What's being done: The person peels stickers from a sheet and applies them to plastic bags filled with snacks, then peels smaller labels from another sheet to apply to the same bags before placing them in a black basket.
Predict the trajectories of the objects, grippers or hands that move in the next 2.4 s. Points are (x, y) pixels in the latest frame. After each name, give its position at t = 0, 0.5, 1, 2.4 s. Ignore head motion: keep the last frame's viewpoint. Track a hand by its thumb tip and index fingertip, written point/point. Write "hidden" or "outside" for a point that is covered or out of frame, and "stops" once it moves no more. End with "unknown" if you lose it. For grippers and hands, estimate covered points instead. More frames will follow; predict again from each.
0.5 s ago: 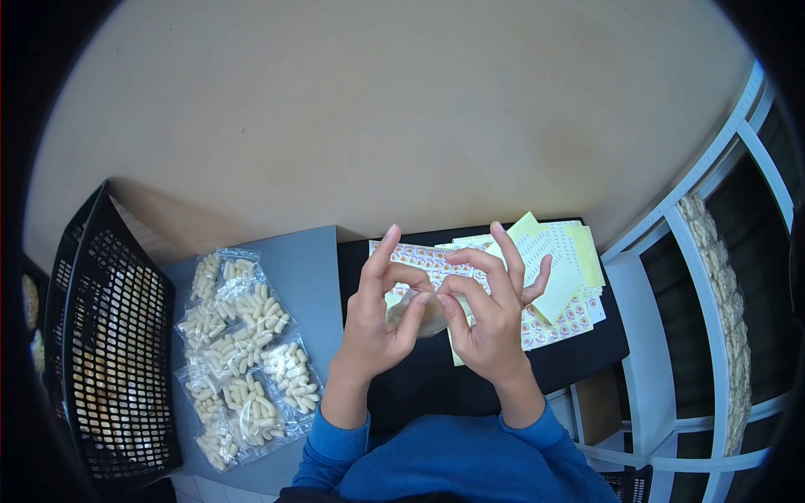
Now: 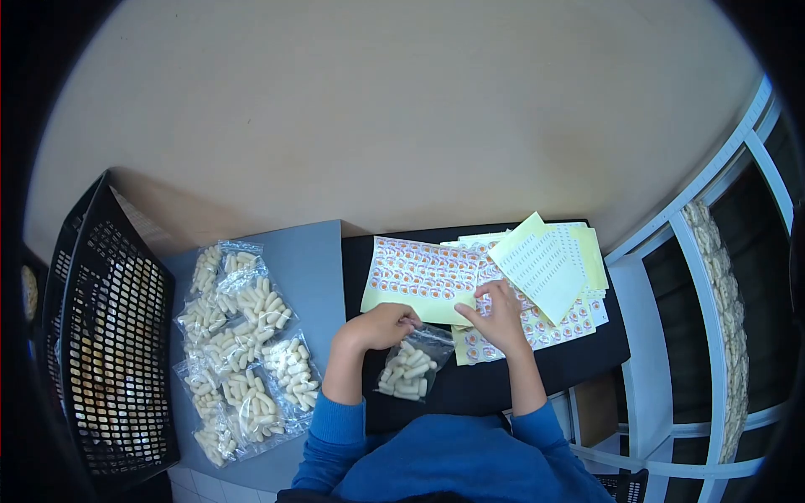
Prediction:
clear bag of white snacks: (411, 366) (422, 382) (433, 379) (433, 379)
sheet of round pink and orange stickers: (430, 279) (438, 276) (441, 268) (411, 231)
left hand: (412, 328)/(417, 315) (433, 354)/(437, 346) (451, 324)/(447, 290) (422, 284)/(425, 266)
right hand: (459, 310)/(476, 298) (454, 327)/(459, 316) (477, 298)/(488, 288) (467, 288)/(474, 264)

